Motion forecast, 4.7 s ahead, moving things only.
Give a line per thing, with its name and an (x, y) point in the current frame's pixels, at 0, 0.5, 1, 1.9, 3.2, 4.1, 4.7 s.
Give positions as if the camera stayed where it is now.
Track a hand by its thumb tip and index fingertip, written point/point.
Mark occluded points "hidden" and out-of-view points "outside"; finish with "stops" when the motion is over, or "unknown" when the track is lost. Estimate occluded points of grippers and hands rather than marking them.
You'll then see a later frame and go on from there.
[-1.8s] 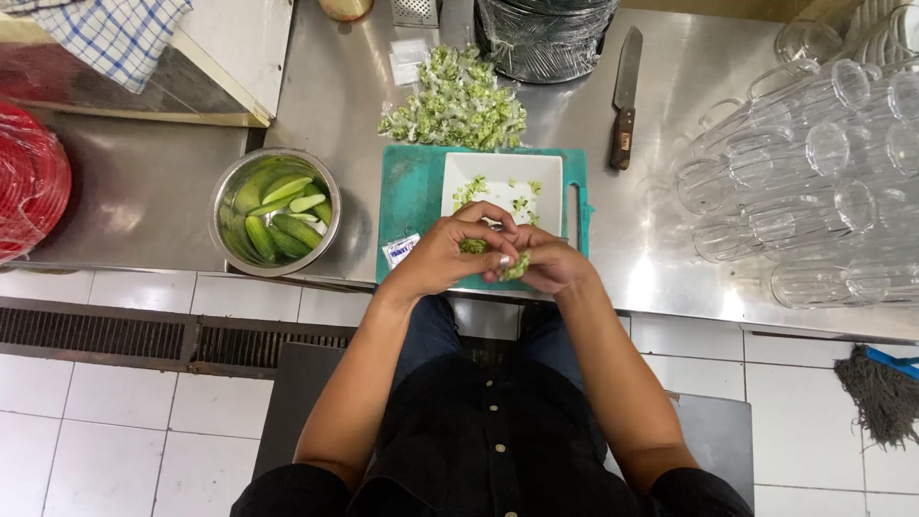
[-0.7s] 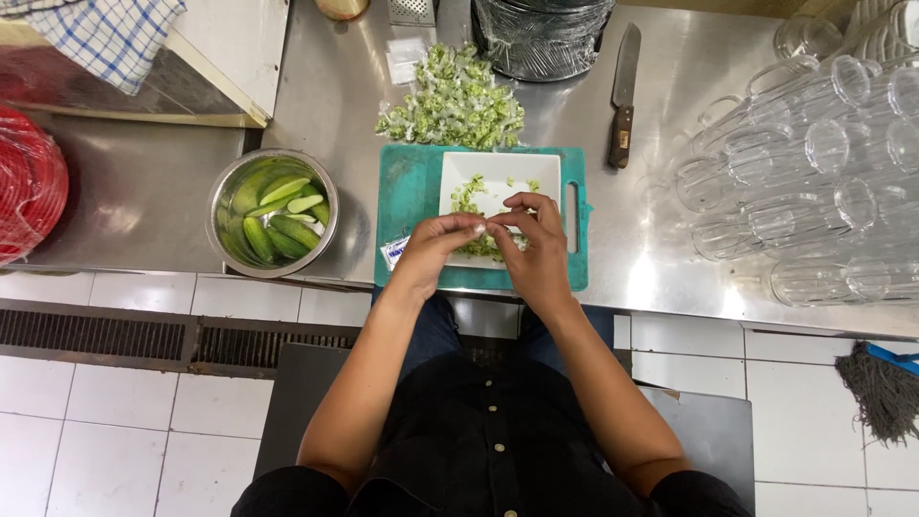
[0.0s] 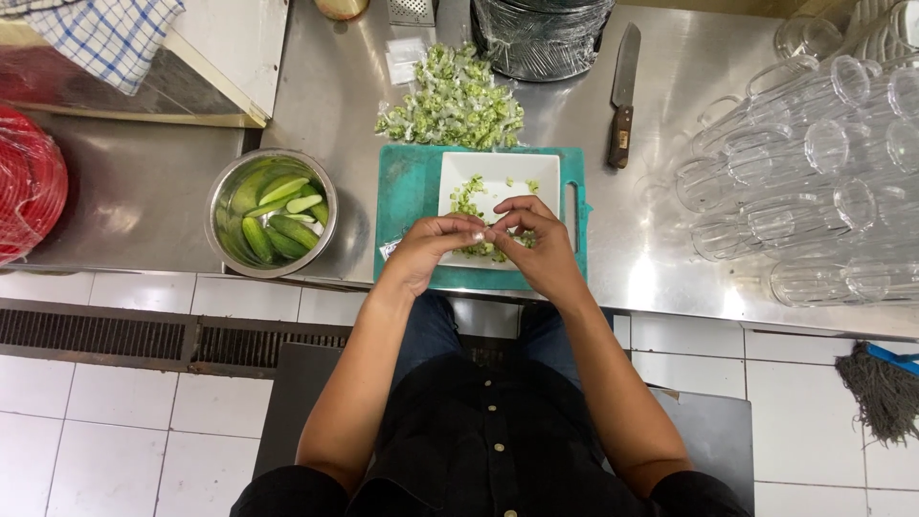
small clear bag of chopped greens: (485, 236) (484, 231) (483, 233) (491, 222) (491, 226) (492, 229) (503, 219)
left hand: (483, 238)/(484, 230) (479, 228)/(482, 225) (480, 228)/(483, 225) (489, 219)/(486, 215) (489, 222)/(489, 219) (487, 229)/(505, 213) (481, 225)/(487, 213)
right hand: (487, 235)/(492, 231) (490, 232)/(487, 227) (491, 233)/(487, 229) (500, 222)/(497, 217) (498, 225)/(496, 223) (496, 229)/(494, 231) (527, 205)/(523, 207)

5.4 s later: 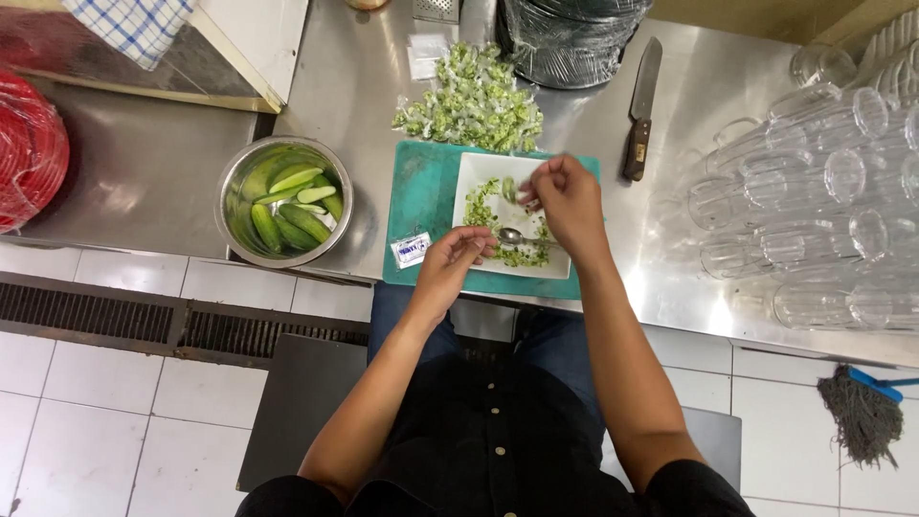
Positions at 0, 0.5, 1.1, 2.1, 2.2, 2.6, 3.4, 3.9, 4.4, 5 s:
packet of plastic bags with blue-and-white label: (411, 250) (414, 248) (422, 242) (468, 254) (471, 252) (481, 257) (488, 269) (433, 245) (424, 229) (417, 224)
small clear plastic bag: hidden hidden hidden hidden hidden hidden (509, 245) (547, 218) (546, 230) (506, 248)
left hand: (481, 243)/(490, 232) (416, 243)/(404, 218) (437, 240)/(429, 233) (476, 261)/(478, 228) (476, 261)/(479, 226) (486, 267)/(491, 235) (486, 270)/(500, 252) (443, 243)/(442, 235) (435, 222)/(408, 197) (465, 230)/(472, 223)
right hand: (539, 178)/(535, 178) (539, 197)/(529, 187) (504, 229)/(497, 221) (490, 243)/(488, 240) (492, 247)/(495, 242) (500, 244)/(496, 240) (522, 230)/(514, 239) (572, 203)/(569, 203) (558, 211)/(556, 211) (528, 230)/(527, 229)

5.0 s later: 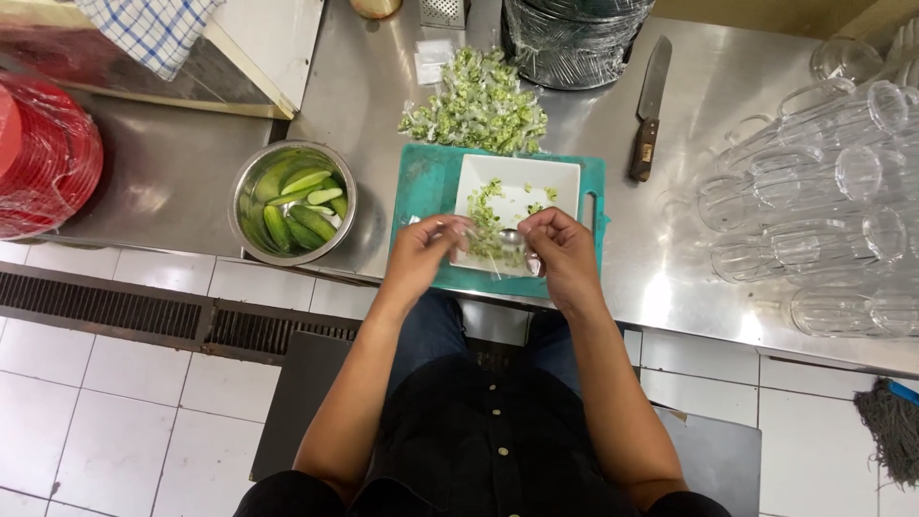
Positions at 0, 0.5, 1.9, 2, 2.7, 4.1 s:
small clear plastic bag: (503, 247) (548, 258) (520, 251) (515, 252) (509, 260) (504, 235)
left hand: (461, 228)/(468, 222) (433, 219)/(409, 190) (501, 250)/(513, 225) (495, 251)/(509, 225) (502, 247)/(505, 247) (498, 224)/(505, 210)
right hand: (524, 230)/(523, 228) (553, 220)/(554, 225) (541, 244)/(546, 214) (536, 249)/(531, 236) (521, 246)/(516, 243) (502, 249)/(503, 249)

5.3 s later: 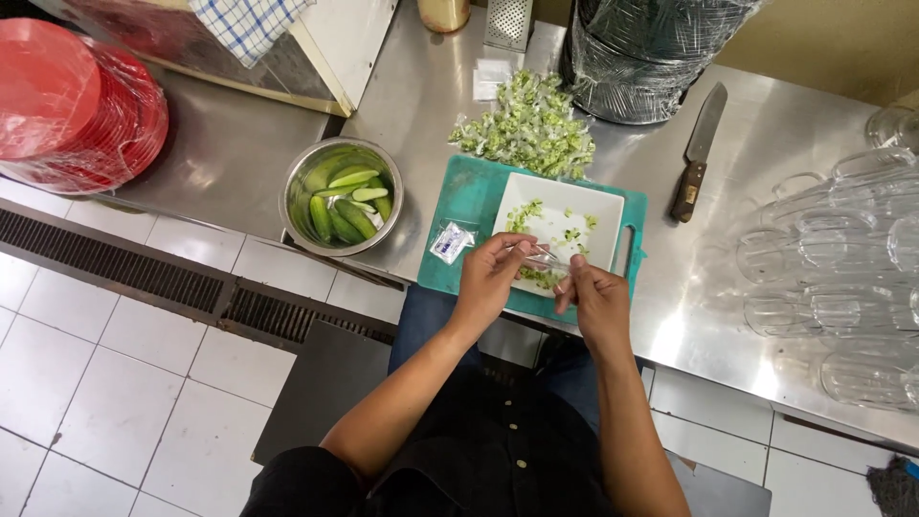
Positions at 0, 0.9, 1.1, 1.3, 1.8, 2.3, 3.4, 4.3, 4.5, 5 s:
small clear plastic bag: (540, 257) (568, 271) (562, 268) (563, 269) (557, 271) (556, 271) (552, 268) (552, 272) (554, 271) (559, 275)
left hand: (527, 245)/(539, 239) (569, 275)/(567, 267) (563, 266)/(565, 255) (566, 268)/(574, 255) (565, 270)/(561, 248) (547, 254)/(556, 251) (548, 271)/(552, 256) (543, 263)/(554, 264) (547, 263)/(558, 268) (550, 278)/(559, 263)
right hand: (575, 254)/(554, 288) (566, 262)/(570, 259) (569, 267)/(560, 261) (565, 268)/(565, 265) (562, 268)/(559, 262) (568, 264)/(565, 260) (555, 268)/(554, 269) (560, 276)/(568, 258) (561, 277)/(568, 259) (576, 278)/(574, 255)

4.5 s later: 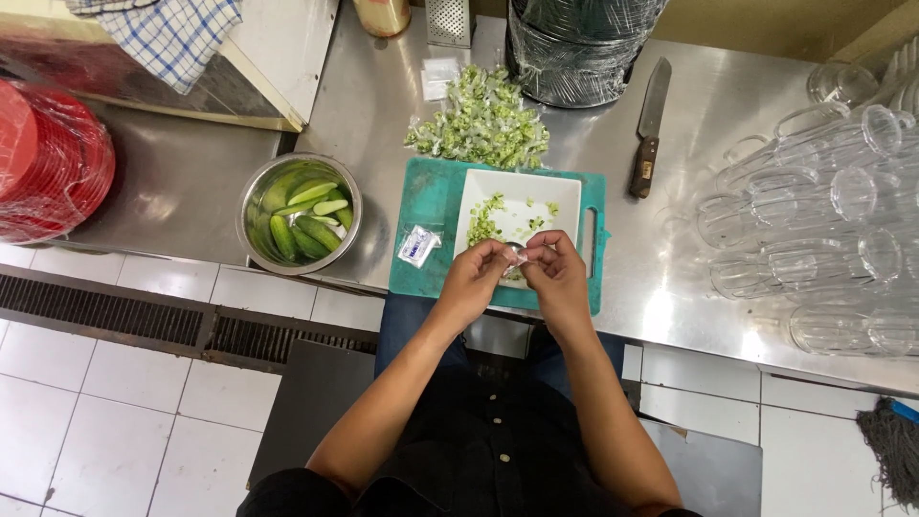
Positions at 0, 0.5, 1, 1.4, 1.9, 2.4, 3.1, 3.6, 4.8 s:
small clear plastic bag: (517, 260) (522, 263) (510, 254) (514, 251) (521, 249) (518, 255) (514, 258) (513, 257) (461, 244)
left hand: (509, 253)/(520, 257) (512, 267)/(519, 252) (498, 246)/(484, 215) (502, 251)/(504, 240) (512, 251)/(501, 212) (516, 254)/(516, 241) (522, 255)/(520, 252) (515, 258)/(517, 250) (468, 240)/(475, 228)
right hand: (525, 265)/(528, 246) (539, 264)/(535, 242) (510, 268)/(517, 245) (524, 241)/(540, 236) (521, 246)/(530, 243) (532, 251)/(532, 241) (528, 247)/(524, 241) (541, 252)/(519, 247) (549, 245)/(543, 241)

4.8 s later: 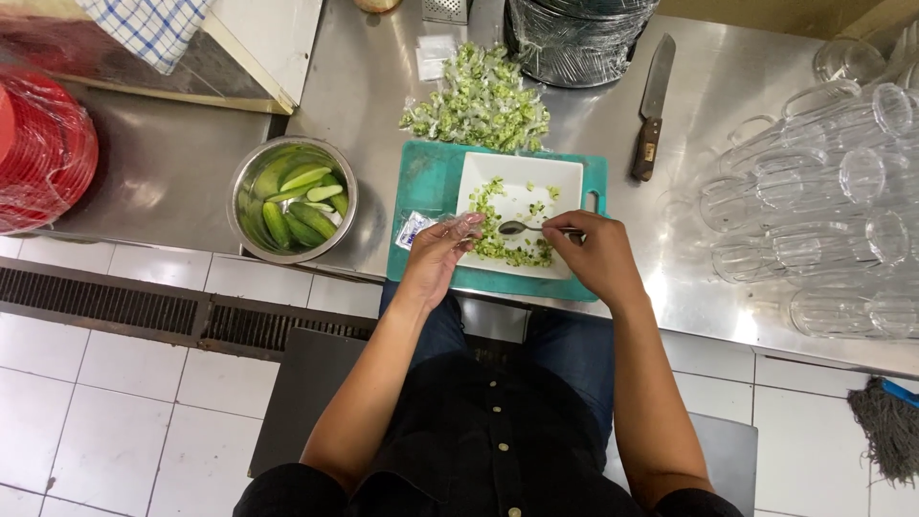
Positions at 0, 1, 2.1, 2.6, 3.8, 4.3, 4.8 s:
small clear plastic bag: (459, 231) (465, 229) (488, 230) (496, 232) (483, 227) stops
metal spoon: (537, 228) (539, 227) (533, 212) (525, 213) (541, 236) (543, 242) (549, 228)
left hand: (467, 226)/(474, 214) (469, 224)/(476, 214) (498, 225)/(500, 220) (507, 226)/(512, 221) (475, 218)/(487, 208) stops
right hand: (551, 232)/(544, 227) (556, 222)/(541, 224) (544, 203)/(529, 212) (532, 203)/(522, 215) (555, 228)/(542, 232) (551, 235)/(541, 240) (571, 217)/(556, 222)

